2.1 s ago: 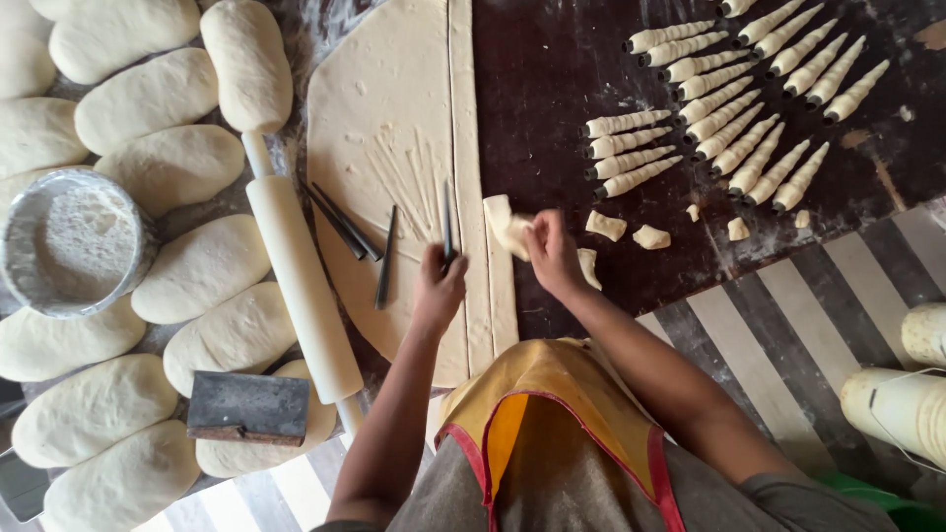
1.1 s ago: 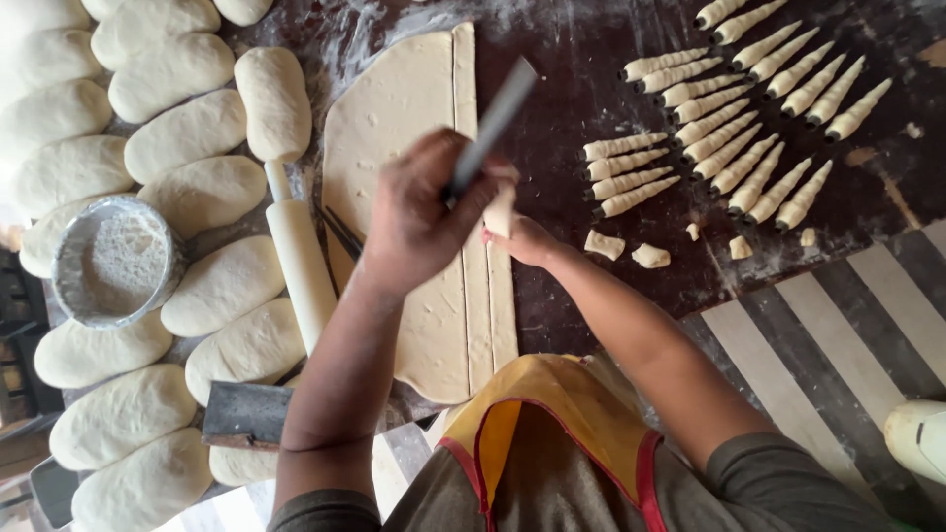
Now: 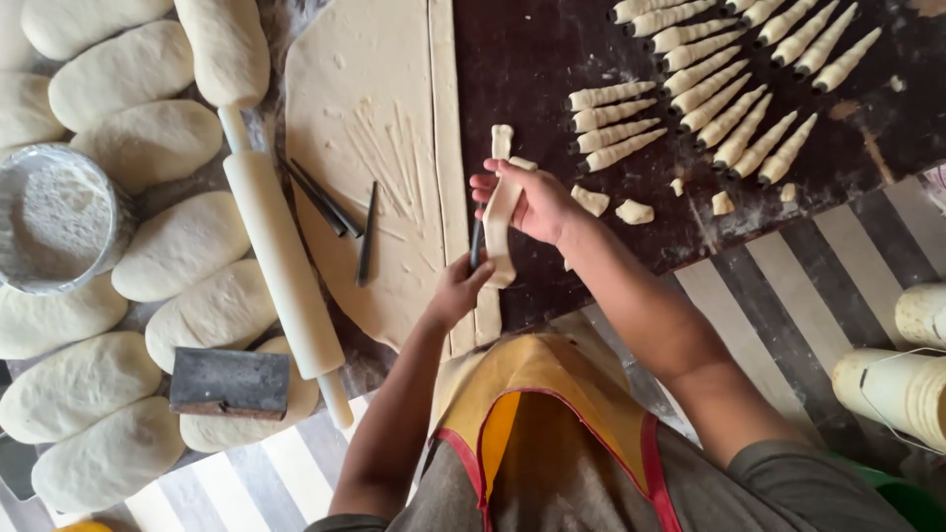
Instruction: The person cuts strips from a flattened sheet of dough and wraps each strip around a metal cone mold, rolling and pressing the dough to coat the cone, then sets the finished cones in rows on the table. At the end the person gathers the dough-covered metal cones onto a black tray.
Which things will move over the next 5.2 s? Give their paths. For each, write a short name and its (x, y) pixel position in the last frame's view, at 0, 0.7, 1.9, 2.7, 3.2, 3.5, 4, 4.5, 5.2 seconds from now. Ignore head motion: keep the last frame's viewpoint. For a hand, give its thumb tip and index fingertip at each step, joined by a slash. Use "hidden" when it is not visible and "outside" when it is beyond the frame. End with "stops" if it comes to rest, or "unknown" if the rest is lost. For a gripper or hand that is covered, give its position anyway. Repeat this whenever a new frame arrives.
metal cone mold: (477, 239) (472, 169) (475, 190) (482, 295) (476, 276) (478, 283) (485, 273) (523, 259) (503, 298)
long dough strip: (501, 207) (487, 234) (501, 218) (481, 237) (490, 246) stops
left hand: (491, 257)/(493, 259) (483, 208)/(472, 215) (489, 226)/(495, 221) (501, 305)/(515, 300) (492, 280)/(493, 264) (489, 285)/(501, 266) (480, 287)/(494, 277) (501, 285)/(507, 259) (493, 305)/(509, 301)
right hand: (504, 163)/(486, 165) (496, 296)/(486, 296) (499, 298)/(500, 293) (517, 298)/(505, 282) (511, 295)/(507, 269) (511, 311)/(498, 281) (551, 248)/(536, 247) (548, 250)/(538, 236) (544, 249)/(531, 243)

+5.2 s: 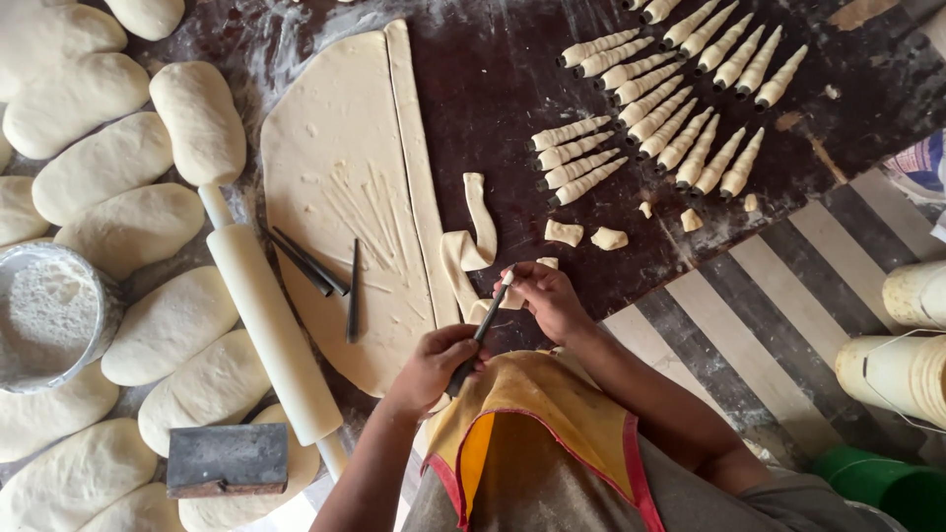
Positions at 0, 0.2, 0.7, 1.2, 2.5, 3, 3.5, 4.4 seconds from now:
metal cone mold: (482, 331) (484, 321) (482, 320) (490, 301) (482, 291) (491, 285) (498, 275) (503, 278)
long dough strip: (461, 278) (458, 278) (461, 280) (464, 268) (459, 258) (458, 263) (458, 258) (457, 255)
left hand: (473, 340)/(488, 333) (471, 344)/(477, 327) (462, 336)/(473, 318) (475, 332)/(479, 319) (458, 321)/(469, 323) (448, 313)/(458, 307) (447, 306)/(459, 301) (448, 304)/(453, 301)
right hand: (515, 279)/(502, 274) (512, 280)/(498, 278) (513, 274)/(497, 270) (513, 275)/(494, 272) (495, 283)/(482, 276) (494, 287)/(483, 274) (491, 290)/(481, 274) (480, 299)/(470, 282)

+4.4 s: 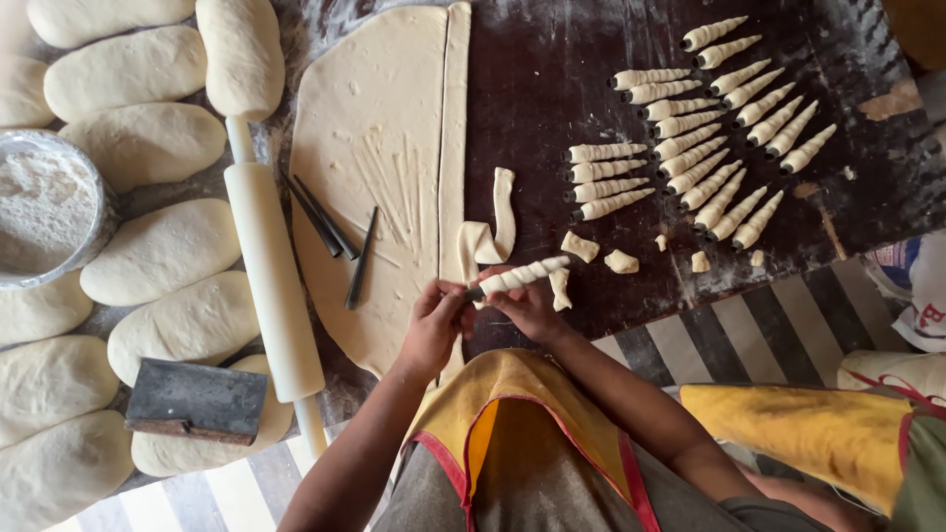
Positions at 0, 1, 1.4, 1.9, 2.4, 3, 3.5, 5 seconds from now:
metal cone mold: (516, 278) (522, 263) (523, 255) (522, 253) (510, 243) (513, 278) (568, 192) (622, 151)
long dough strip: (476, 245) (482, 244) (481, 244) (485, 245) (497, 235) (491, 243) (501, 217) (490, 261)
left hand: (456, 291)/(461, 289) (460, 281)/(462, 281) (464, 281)/(466, 277) (469, 283)/(464, 276) (462, 284)/(457, 281) (467, 281)/(456, 271) (531, 236)/(513, 215) (435, 314)/(434, 308)
right hand: (489, 293)/(482, 274) (483, 287)/(474, 264) (486, 286)/(479, 260) (485, 289)/(473, 266) (480, 285)/(474, 277) (471, 313)/(463, 304) (513, 259)/(503, 257) (490, 301)/(492, 290)

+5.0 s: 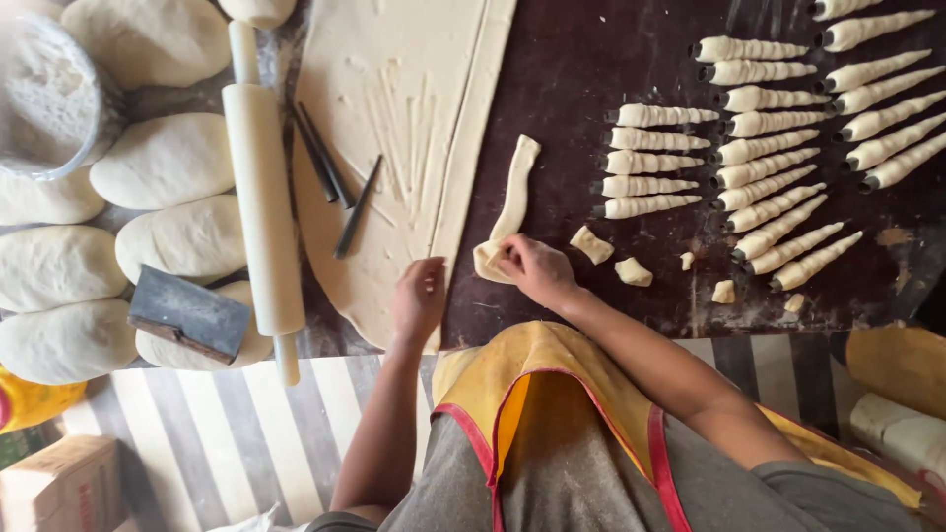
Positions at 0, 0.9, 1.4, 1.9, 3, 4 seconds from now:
metal cone mold: (358, 207) (387, 207) (427, 246) (478, 240) (457, 352) (479, 288)
long dough strip: (508, 222) (521, 231) (526, 231) (539, 236) (513, 330) (468, 340)
left hand: (438, 265)/(439, 258) (384, 247)/(376, 225) (422, 277)/(423, 262) (495, 277)/(494, 256) (512, 380)/(527, 344) (487, 302)/(487, 293)
right hand: (498, 265)/(504, 253) (520, 231)/(521, 218) (514, 232)/(514, 227) (563, 230)/(537, 226) (496, 341)/(494, 328) (483, 316)/(479, 313)

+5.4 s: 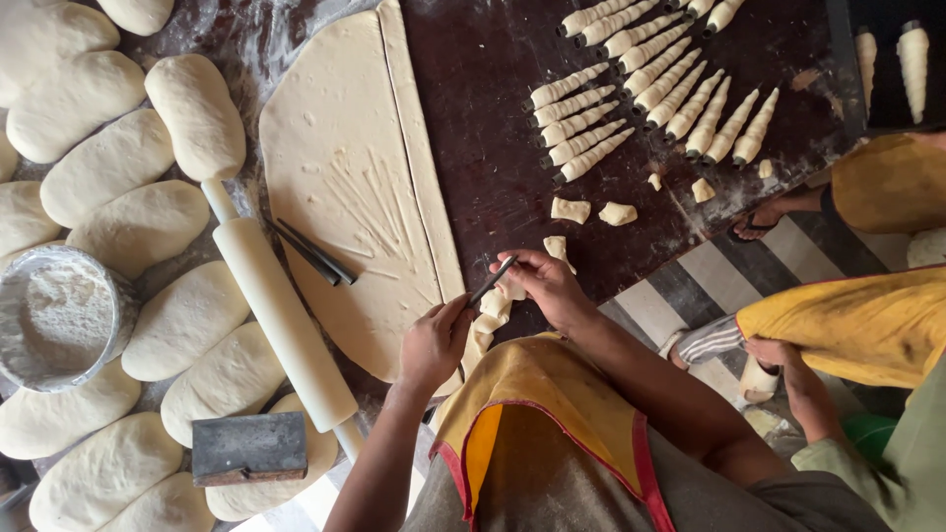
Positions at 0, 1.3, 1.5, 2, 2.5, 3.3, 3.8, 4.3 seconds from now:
metal cone mold: (489, 284) (490, 292) (487, 309) (491, 301) (494, 295) (502, 277) (506, 277) (516, 262)
left hand: (469, 314)/(468, 299) (471, 324)/(487, 323) (472, 320)/(490, 317) (475, 318)/(491, 316) (471, 317)/(473, 316) (451, 304)/(461, 304) (458, 303)/(462, 297) (458, 294)/(469, 289)
right hand: (512, 267)/(500, 259) (509, 269)/(492, 260) (509, 271)/(492, 263) (508, 274)/(489, 266) (504, 279)/(489, 271) (498, 286)/(484, 270) stops

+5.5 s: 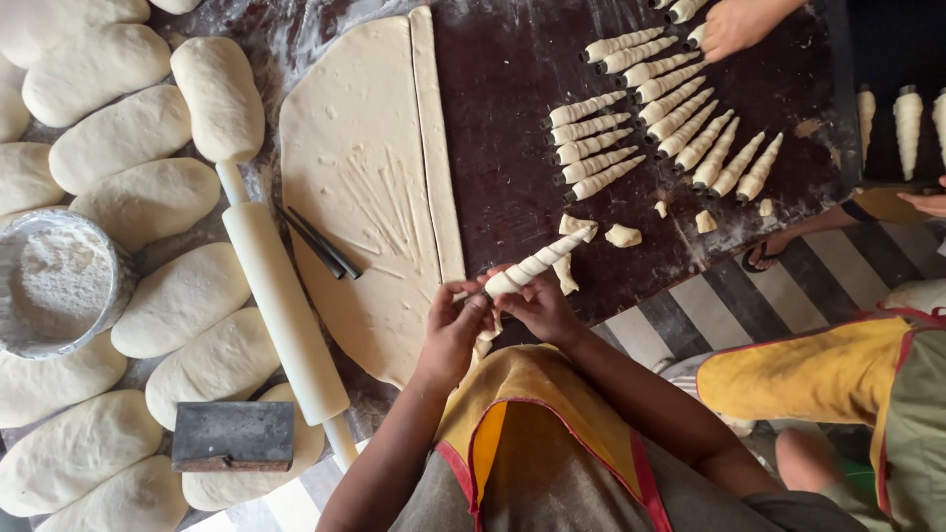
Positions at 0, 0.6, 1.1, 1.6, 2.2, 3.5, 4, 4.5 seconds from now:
metal cone mold: (535, 263) (536, 269) (531, 263) (522, 264) (479, 250) (614, 70) (581, 99) (581, 99)
long dough strip: (488, 328) (486, 331) (490, 316) (491, 336) (487, 346) (515, 296) (495, 311) (492, 268)
left hand: (477, 300)/(476, 295) (474, 298)/(479, 297) (475, 301)/(476, 298) (479, 303)/(470, 300) (460, 281)/(456, 267) (571, 115)/(571, 97) (471, 297)/(466, 292) (511, 275)/(521, 268)
right hand: (499, 299)/(491, 275) (501, 305)/(488, 278) (499, 302)/(489, 274) (496, 303)/(489, 294) (482, 335)/(473, 328) (591, 220)/(587, 211) (505, 277)/(497, 269) (531, 271)/(501, 243)

